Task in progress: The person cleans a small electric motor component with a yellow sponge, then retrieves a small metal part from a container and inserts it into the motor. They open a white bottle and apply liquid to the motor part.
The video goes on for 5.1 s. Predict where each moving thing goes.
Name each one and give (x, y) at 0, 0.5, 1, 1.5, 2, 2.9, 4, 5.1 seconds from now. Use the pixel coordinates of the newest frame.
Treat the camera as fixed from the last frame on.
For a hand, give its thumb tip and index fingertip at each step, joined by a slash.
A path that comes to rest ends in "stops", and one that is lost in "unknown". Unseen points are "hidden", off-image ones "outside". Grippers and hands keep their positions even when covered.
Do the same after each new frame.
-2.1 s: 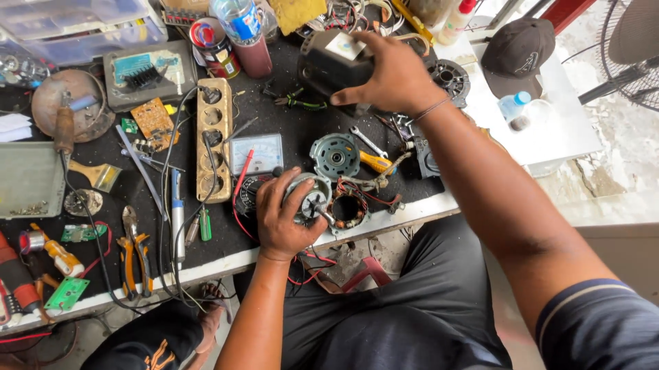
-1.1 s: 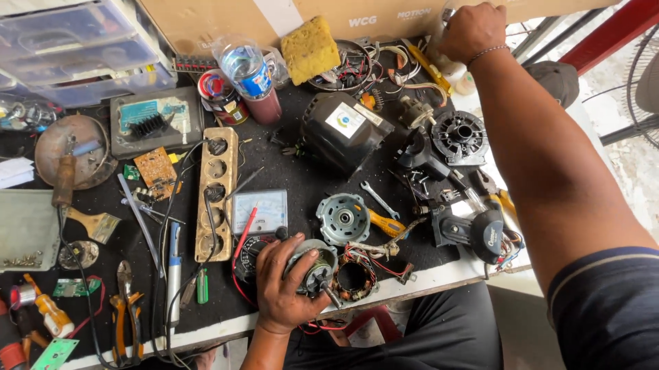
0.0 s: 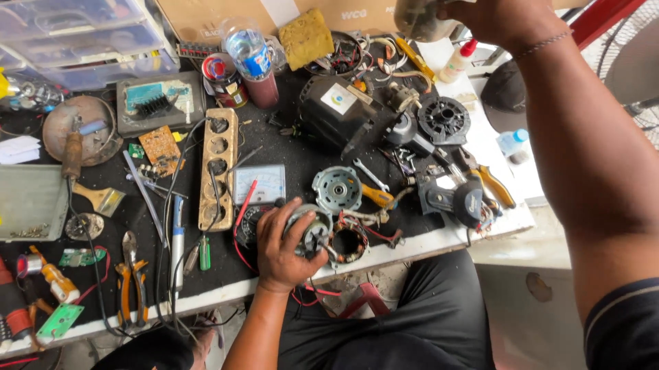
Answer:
clear plastic container of small parts: (432, 83) (441, 167) (465, 239) (452, 259) (454, 289) (442, 317) (424, 304) (425, 308)
silver motor housing with rotor and shaft: (309, 229) (308, 231) (312, 239) stops
left hand: (325, 245)/(313, 215) (318, 239)/(310, 215) (324, 253)/(306, 221) (407, 328)/(402, 304) (447, 328)/(398, 262) (436, 367)/(404, 273) (429, 347)/(397, 284) (429, 351)/(399, 283)

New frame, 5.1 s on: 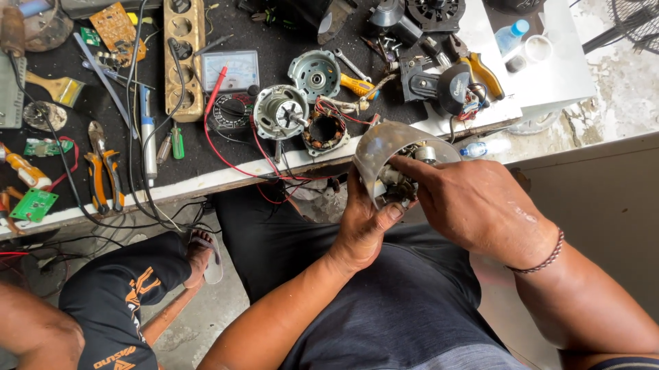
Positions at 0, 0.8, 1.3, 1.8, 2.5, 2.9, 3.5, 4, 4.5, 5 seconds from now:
right hand: (422, 188)/(394, 157) (412, 180)/(395, 153) (407, 186)/(396, 165) (402, 189)/(401, 184) (398, 190)/(393, 175) (403, 180)/(412, 178) (391, 171)/(418, 181) (381, 176)/(414, 177) stops

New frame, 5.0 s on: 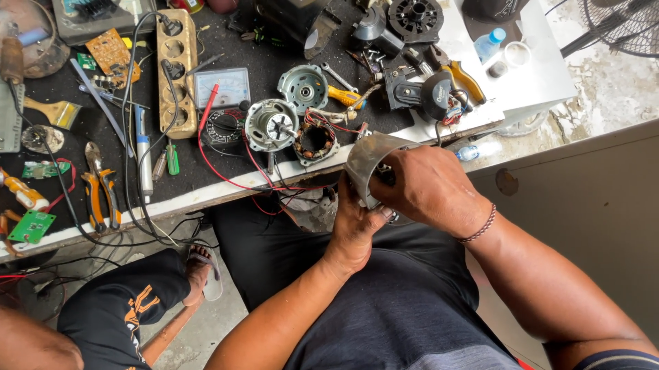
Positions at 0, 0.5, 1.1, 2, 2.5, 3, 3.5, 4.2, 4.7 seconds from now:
clear plastic container of small parts: (381, 166) (378, 168) (384, 178) (393, 168) (480, 33) (497, 4) (480, 21) (460, 27) (460, 27)
left hand: (393, 207)/(356, 160) (391, 205)/(356, 161) (384, 200)/(360, 163) (384, 194)/(363, 149) (375, 181)/(388, 145) (318, 224)/(332, 198) (292, 226)/(308, 201) (373, 201)/(361, 168) (365, 192)/(362, 173)
right hand: (368, 179)/(397, 183) (371, 184)/(390, 174) (393, 173)/(393, 155) (421, 151)/(411, 140) (536, 16)/(522, 27) (541, 5)/outside (515, 11)/(507, 23) (396, 162)/(391, 118) (371, 178)/(361, 145)

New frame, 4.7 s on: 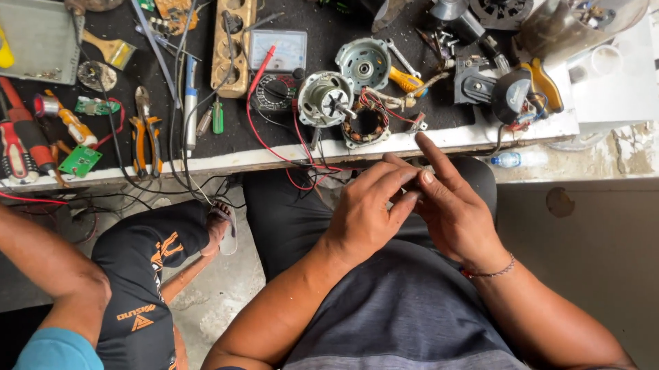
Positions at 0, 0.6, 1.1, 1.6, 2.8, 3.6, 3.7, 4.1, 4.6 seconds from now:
small metal bushing: hidden (413, 183) (414, 186) (421, 188) (432, 204) (432, 189) (429, 189) (429, 199) (428, 160)
left hand: (416, 189)/(417, 169) (402, 184)/(413, 170) (406, 186)/(412, 178) (414, 191)/(417, 197) (424, 210)/(430, 196) (416, 198)/(417, 186) (424, 199)/(419, 185) (393, 176)/(403, 184) (340, 193)/(339, 187)
right hand: (426, 176)/(417, 137) (422, 194)/(426, 174) (419, 200)/(421, 176) (428, 192)/(419, 179) (435, 215)/(434, 196) (436, 200)/(437, 183) (434, 199)/(437, 182) (433, 209)/(433, 190) (433, 170)/(430, 153)

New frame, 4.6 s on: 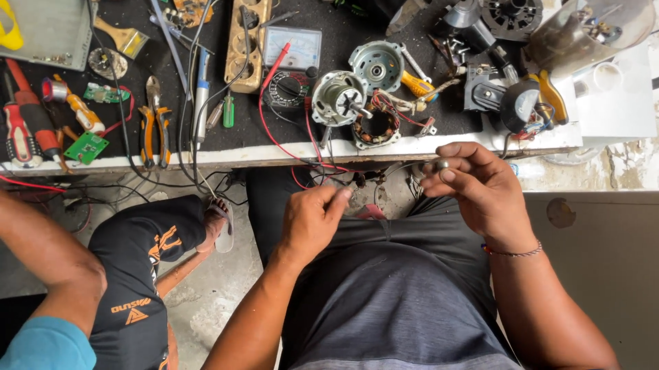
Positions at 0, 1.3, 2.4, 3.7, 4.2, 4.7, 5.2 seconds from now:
small metal bushing: (441, 164) (366, 116) (355, 114) stops
left hand: (352, 193)/(350, 187) (352, 115)/(349, 84) (344, 121)/(348, 89) stops
right hand: (446, 174)/(443, 158) (365, 123)/(365, 114) (351, 120)/(362, 111) stops

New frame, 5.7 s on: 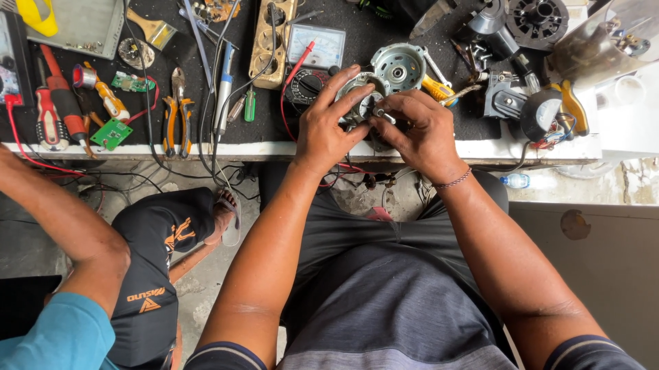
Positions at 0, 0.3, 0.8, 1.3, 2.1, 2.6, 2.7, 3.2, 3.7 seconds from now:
small metal bushing: (377, 112) (376, 112) (375, 111) (375, 113) (424, 124) (437, 119) (439, 121) (491, 127) hidden
left hand: (365, 121)/(372, 85) (365, 121)/(372, 86) (364, 120)/(372, 85) (365, 120)/(372, 85) (369, 118)/(371, 86) (371, 118)/(372, 84) (372, 117)/(373, 83) (376, 122)/(357, 74) (377, 124)/(346, 73)
right hand: (373, 120)/(380, 110) (372, 121)/(381, 109) (373, 121)/(380, 108) (377, 119)/(375, 107) (415, 128)/(421, 121) (445, 129)/(428, 108) (446, 130)/(432, 110) (494, 136)/(491, 116) (467, 126)/(473, 113)

